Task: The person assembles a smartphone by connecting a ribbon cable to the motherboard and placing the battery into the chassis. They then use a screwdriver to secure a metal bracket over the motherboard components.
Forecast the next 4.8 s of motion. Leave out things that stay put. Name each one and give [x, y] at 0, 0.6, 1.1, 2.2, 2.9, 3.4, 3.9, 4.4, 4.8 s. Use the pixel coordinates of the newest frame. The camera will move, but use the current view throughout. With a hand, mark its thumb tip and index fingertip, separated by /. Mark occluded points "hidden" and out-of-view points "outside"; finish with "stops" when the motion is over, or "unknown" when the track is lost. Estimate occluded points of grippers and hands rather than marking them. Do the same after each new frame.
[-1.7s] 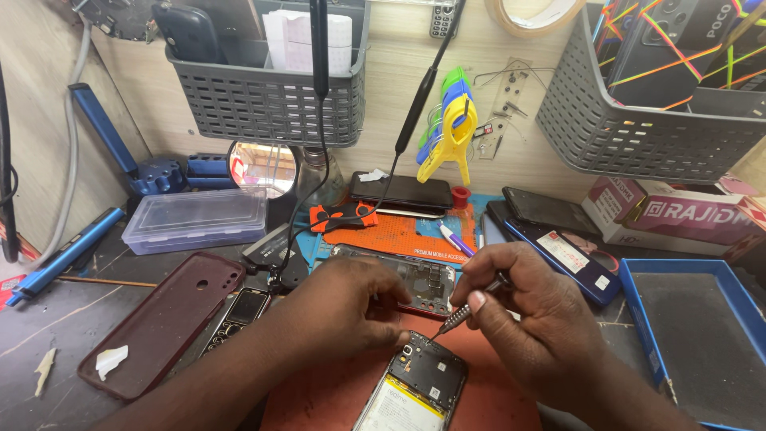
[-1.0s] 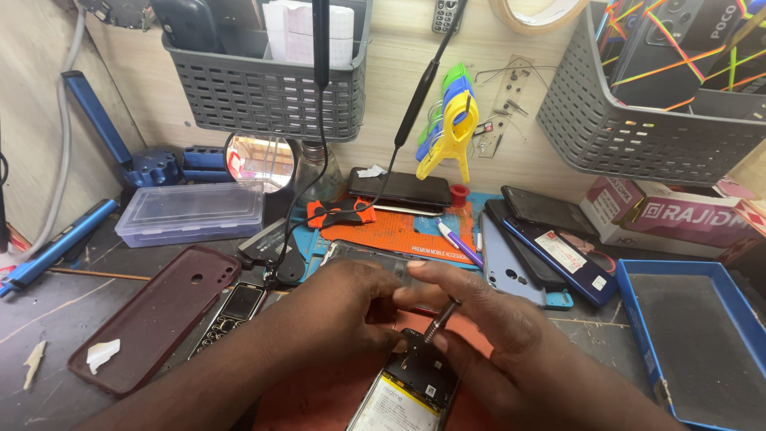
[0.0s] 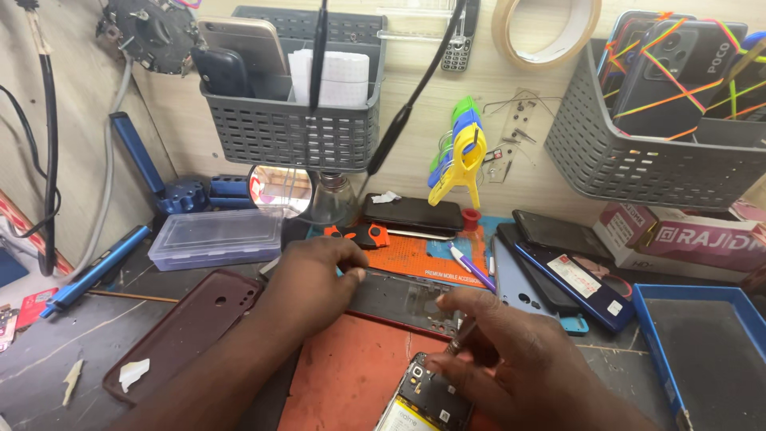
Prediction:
silver precision screwdriver: [461, 334] [455, 334] [496, 294] [504, 291] [503, 292] [512, 298] [465, 360] [456, 363] [446, 375]
tiny screw: hidden hidden hidden [428, 302] [431, 304] [448, 323] [433, 398] hidden hidden
left hand: [362, 273]/[361, 261] [384, 276]/[384, 274] [376, 255]/[368, 251] [418, 298]/[415, 260] [419, 305]/[417, 265] [414, 316]/[414, 280] [412, 392]/[409, 358] stops
right hand: [440, 369]/[436, 305] [436, 371]/[432, 290] [473, 311]/[492, 246] [492, 310]/[520, 266] [492, 310]/[520, 269] [496, 319]/[524, 250] [456, 386]/[442, 328] [445, 397]/[434, 332] [433, 405]/[418, 339]

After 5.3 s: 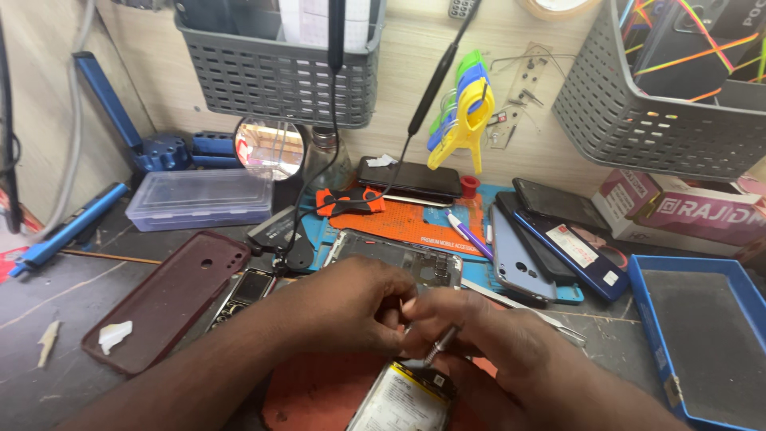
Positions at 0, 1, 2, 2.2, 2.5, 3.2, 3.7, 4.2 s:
silver precision screwdriver: [443, 341] [486, 252] [509, 252] [506, 253] [509, 254] [513, 251] [457, 305] [441, 322]
tiny screw: hidden hidden [429, 267] [428, 267] [429, 269] [431, 265] [408, 339] hidden
left hand: [404, 352]/[403, 321] [378, 254]/[373, 253] [421, 267]/[421, 244] [419, 265]/[418, 235] [418, 264]/[419, 233] [418, 265]/[418, 234] [400, 220]/[397, 235] [400, 220]/[396, 232]
right hand: [446, 373]/[425, 315] [474, 274]/[484, 225] [498, 270]/[525, 221] [499, 270]/[522, 223] [501, 269]/[524, 222] [506, 265]/[531, 226] [449, 325]/[454, 251] [419, 353]/[419, 275]

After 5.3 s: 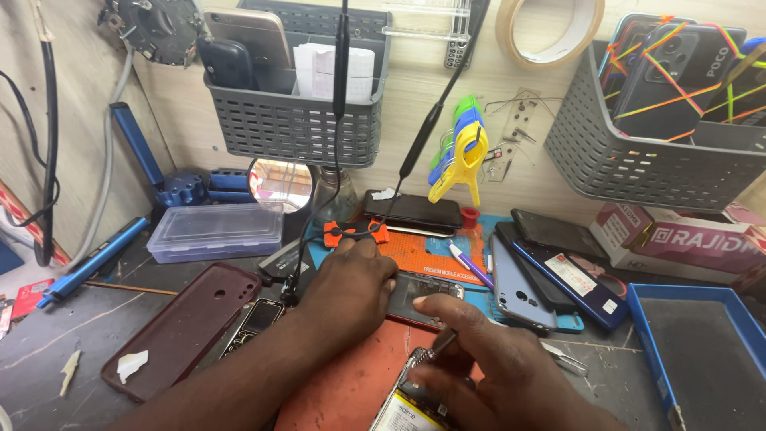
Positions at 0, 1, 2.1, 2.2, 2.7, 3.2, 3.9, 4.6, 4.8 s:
silver precision screwdriver: [442, 344] [497, 291] [504, 291] [502, 292] [503, 290] [505, 289] [502, 292] [485, 325] [485, 328]
tiny screw: hidden hidden [434, 316] [434, 317] [433, 316] [429, 311] [428, 311] [451, 365] [457, 371]
left hand: [389, 283]/[390, 276] [404, 290]/[396, 287] [429, 319]/[421, 249] [429, 319]/[422, 250] [428, 316]/[421, 249] [425, 302]/[417, 250] [426, 302]/[413, 251] [420, 330]/[418, 301] [418, 328]/[413, 297]
right hand: [427, 380]/[416, 303] [478, 312]/[498, 247] [492, 311]/[520, 246] [493, 312]/[518, 246] [492, 310]/[515, 246] [492, 307]/[520, 245] [490, 307]/[517, 247] [475, 338]/[474, 280] [475, 348]/[468, 285]

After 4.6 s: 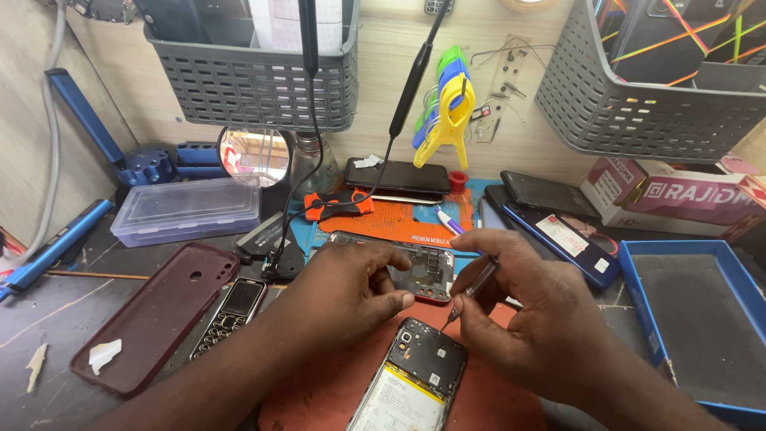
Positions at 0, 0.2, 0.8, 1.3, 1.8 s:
silver precision screwdriver: [472, 291] [472, 294] [471, 308] [459, 301] [462, 299]
left hand: [405, 301]/[403, 270] [404, 299]/[398, 267] [374, 259]/[373, 245] [355, 241]/[362, 238] [374, 256]/[374, 250]
right hand: [461, 305]/[459, 245] [462, 315]/[453, 251] [463, 327]/[444, 274] [451, 329]/[425, 273] [458, 330]/[439, 264]

